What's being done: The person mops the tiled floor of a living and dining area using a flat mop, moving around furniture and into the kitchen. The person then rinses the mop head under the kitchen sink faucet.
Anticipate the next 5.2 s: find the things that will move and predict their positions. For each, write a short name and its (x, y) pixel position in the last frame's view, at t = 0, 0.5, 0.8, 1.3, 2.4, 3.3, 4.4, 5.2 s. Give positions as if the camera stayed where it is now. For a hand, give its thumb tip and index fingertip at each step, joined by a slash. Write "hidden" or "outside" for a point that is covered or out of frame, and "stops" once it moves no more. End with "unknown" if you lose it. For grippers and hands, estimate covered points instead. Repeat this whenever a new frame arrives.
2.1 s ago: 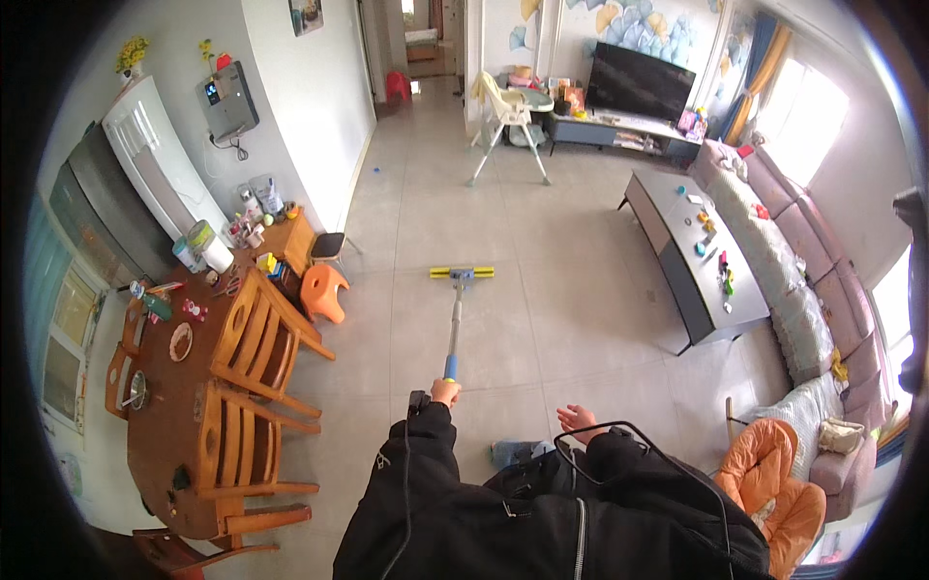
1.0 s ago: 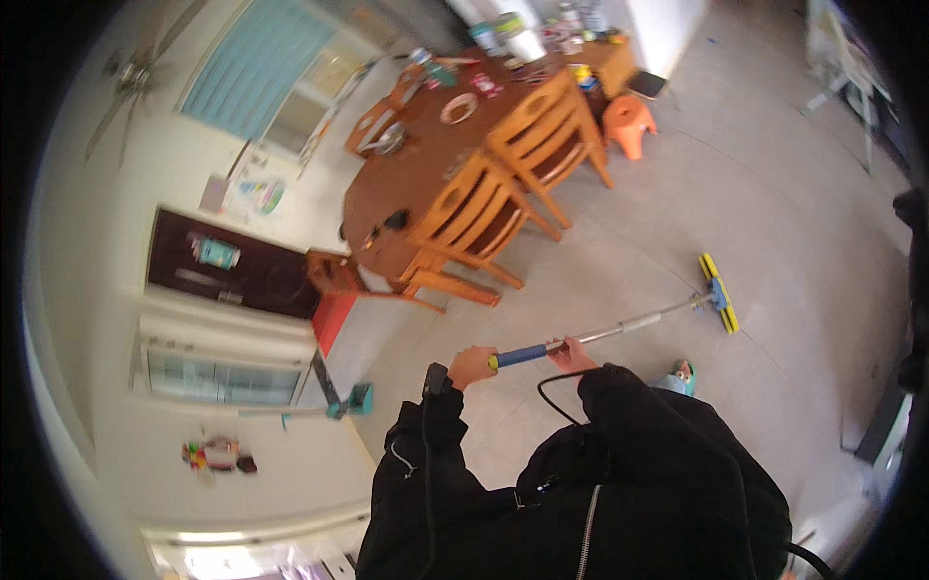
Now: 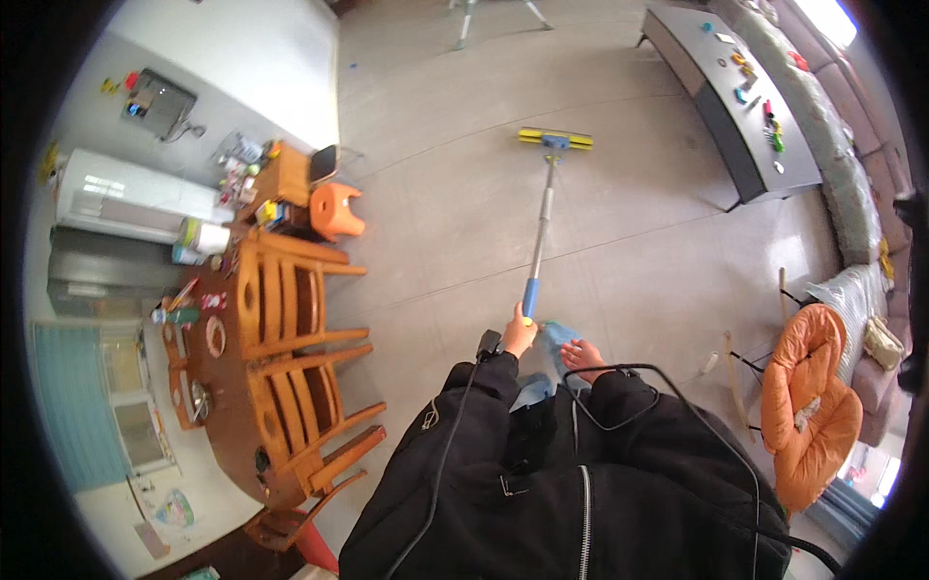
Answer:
yellow sponge mop with blue grip: (546, 212) (486, 352) (479, 359) (540, 189) (520, 253) (596, 104) (526, 261) (547, 105)
left hand: (533, 324)/(520, 302) (459, 463)/(448, 442) (447, 469)/(440, 457) (512, 286)/(502, 281) (459, 382)/(456, 354) (576, 176)/(562, 168) (517, 449)/(501, 437) (586, 175)/(565, 171)
right hand: (577, 339)/(571, 340) (463, 439)/(455, 418) (469, 434)/(465, 424) (535, 261)/(536, 264) (472, 327)/(474, 330) (599, 171)/(596, 174) (520, 377)/(527, 382) (575, 157)/(565, 168)

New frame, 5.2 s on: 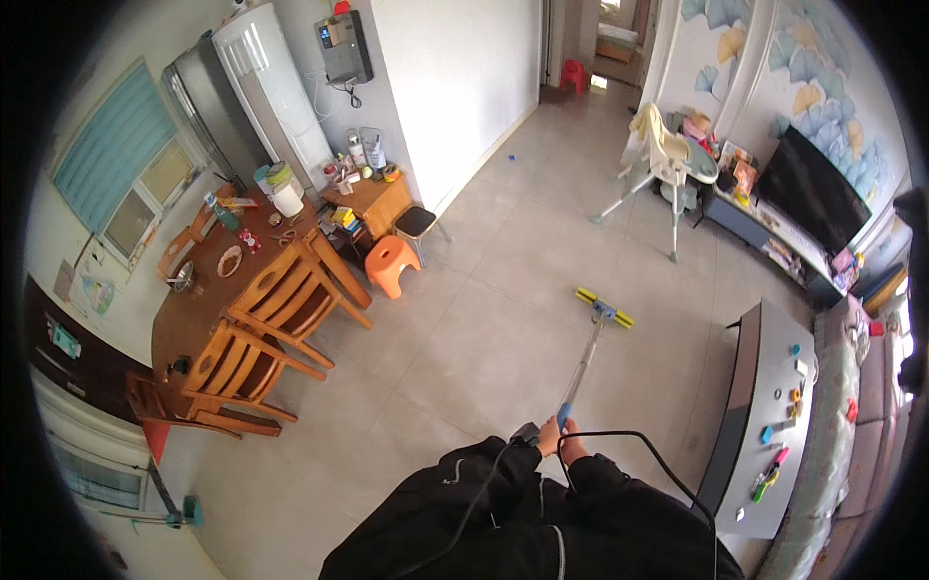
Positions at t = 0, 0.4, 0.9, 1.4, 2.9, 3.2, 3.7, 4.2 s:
yellow sponge mop with blue grip: (586, 358) (534, 405) (428, 548) (435, 479) (390, 561) (368, 526) (337, 492) outside
left hand: (559, 435)/(550, 418) (482, 472)/(482, 460) outside (414, 561)/(406, 546) outside outside (346, 547)/(344, 538) outside
right hand: (562, 419)/(549, 418) (506, 438)/(498, 447) outside (421, 531)/(423, 526) outside (384, 552)/(386, 556) (393, 548)/(393, 543) outside

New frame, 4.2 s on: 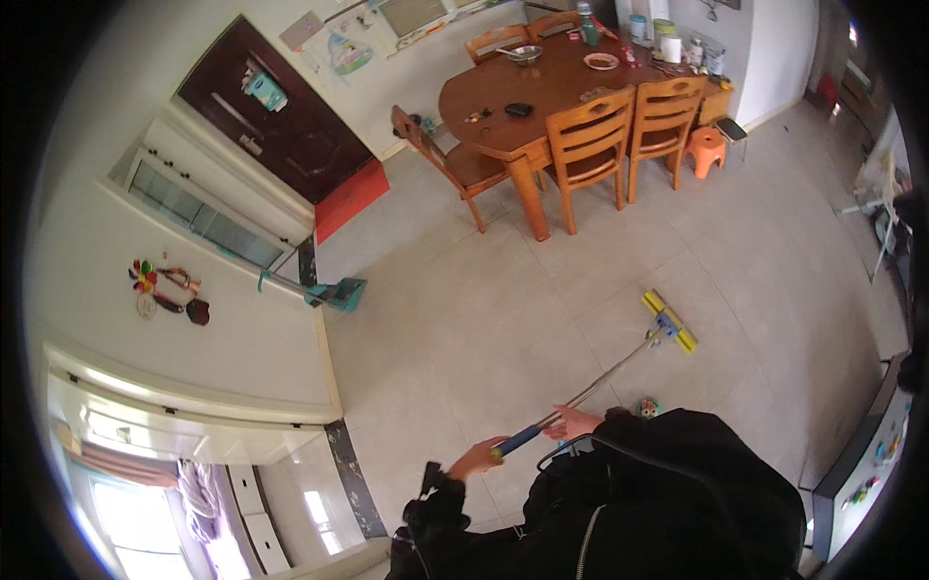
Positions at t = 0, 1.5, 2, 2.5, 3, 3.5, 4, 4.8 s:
yellow sponge mop with blue grip: (597, 384) (684, 316) (675, 304) (738, 238) (715, 252) (607, 293) (690, 251) (701, 236)
left hand: (504, 461)/(512, 438) (624, 392)/(623, 374) (612, 376)/(613, 356) (703, 294)/(699, 285) (658, 313)/(658, 294) (500, 343)/(504, 329) (618, 296)/(618, 282) (634, 278)/(632, 267)

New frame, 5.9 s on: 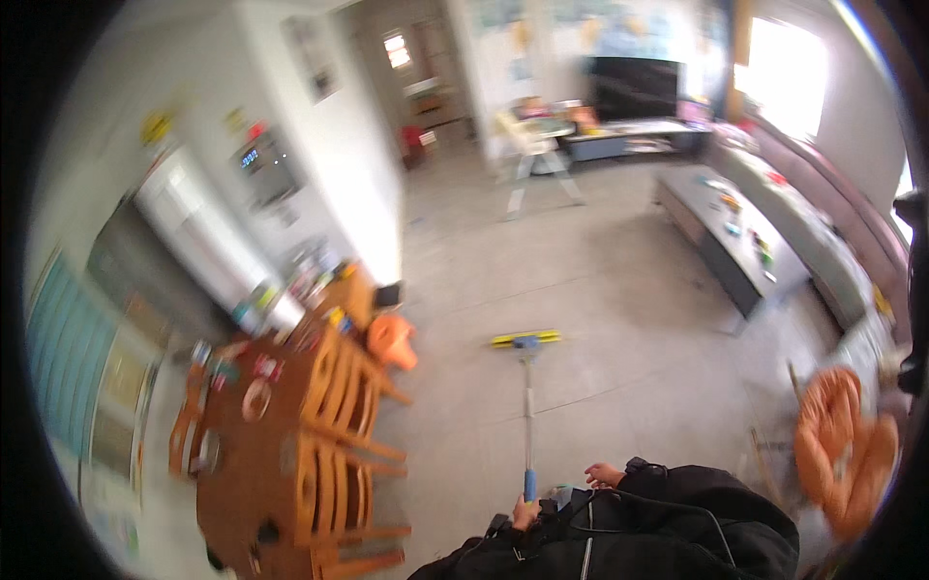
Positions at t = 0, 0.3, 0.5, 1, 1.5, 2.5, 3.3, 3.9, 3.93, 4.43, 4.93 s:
yellow sponge mop with blue grip: (528, 405) (537, 373) (525, 395) (480, 539) (497, 495) (520, 483) (565, 477) (679, 386) (678, 389) (582, 503) (564, 497)
left hand: (536, 498)/(526, 496) (540, 446)/(533, 448) (520, 477)/(513, 478) outside outside outside/(477, 570) (476, 572)/(484, 550) (670, 453)/(664, 449) (668, 461)/(661, 455) outside/(488, 575) (440, 560)/(442, 550)
right hand: (591, 471)/(585, 471) (636, 479)/(631, 478) (612, 493)/(606, 493) outside (491, 558)/(483, 556) (511, 568)/(507, 551) (506, 536)/(504, 531) (692, 526)/(694, 521) (683, 532)/(687, 526) outside/(484, 572) (460, 550)/(459, 544)

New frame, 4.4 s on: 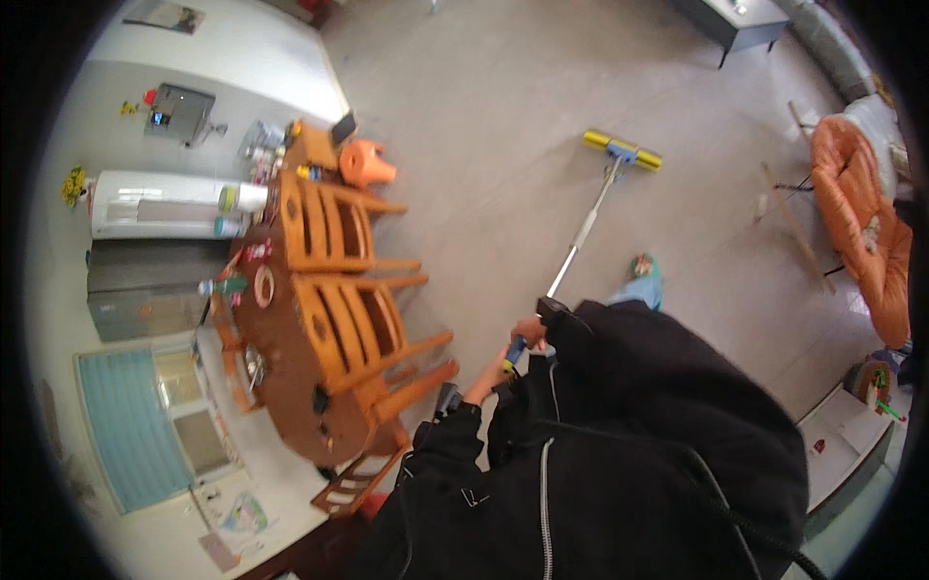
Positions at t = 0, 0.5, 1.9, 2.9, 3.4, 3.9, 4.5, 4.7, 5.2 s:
yellow sponge mop with blue grip: (584, 235) (558, 229) (583, 275) (733, 158) (646, 223) (654, 216) (770, 128) (740, 144) (569, 271)
left hand: (513, 373)/(510, 346) (449, 340)/(448, 327) (472, 383)/(466, 366) (697, 250)/(690, 246) (545, 318)/(542, 309) (567, 320)/(561, 313) (748, 192)/(744, 190) (690, 208)/(683, 201) (434, 360)/(439, 340)
right hand: (529, 355)/(510, 344) (469, 323)/(467, 315) (510, 348)/(516, 342) (703, 257)/(698, 256) (579, 274)/(572, 282) (590, 269)/(586, 277) (735, 361)/(729, 360) (715, 333)/(710, 334) (508, 319)/(498, 312)

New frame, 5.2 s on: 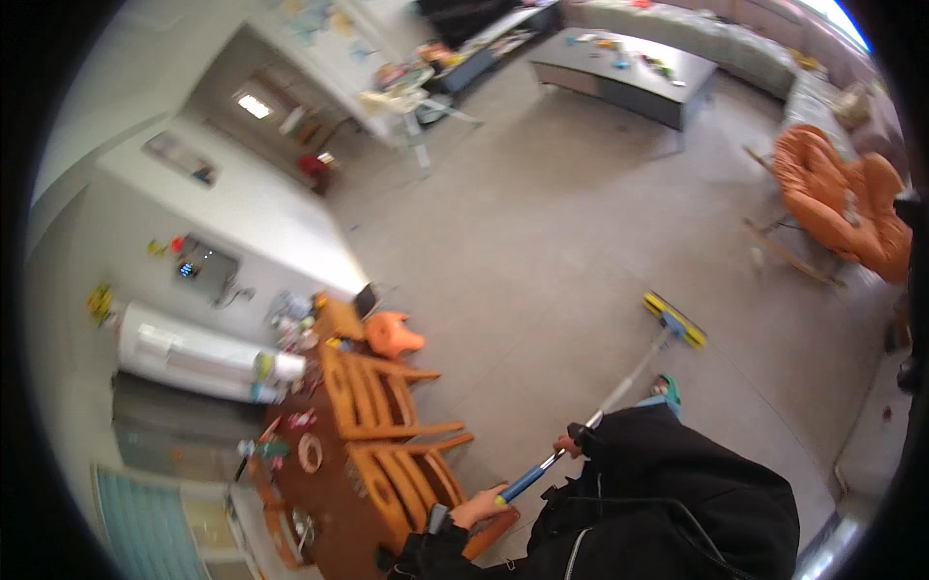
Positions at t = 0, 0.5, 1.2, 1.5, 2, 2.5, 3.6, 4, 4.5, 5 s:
yellow sponge mop with blue grip: (615, 394) (601, 391) (764, 348) (810, 375) (780, 416) (696, 419) (784, 407) (704, 372) (801, 408) (797, 455)
left hand: (510, 504)/(511, 486) (460, 440)/(457, 429) (665, 337)/(667, 328) (738, 401)/(737, 390) (681, 457)/(688, 441) (558, 416)/(566, 405) (696, 398)/(706, 388) (573, 317)/(580, 315) (738, 349)/(740, 349) (725, 437)/(731, 431)
right hand: (569, 453)/(558, 449) (527, 419)/(532, 413) (701, 346)/(701, 342) (742, 386)/(745, 384) (698, 440)/(705, 435) (570, 403)/(572, 399) (704, 391)/(709, 391) (595, 347)/(601, 340) (744, 370)/(747, 366) (733, 441)/(736, 435)

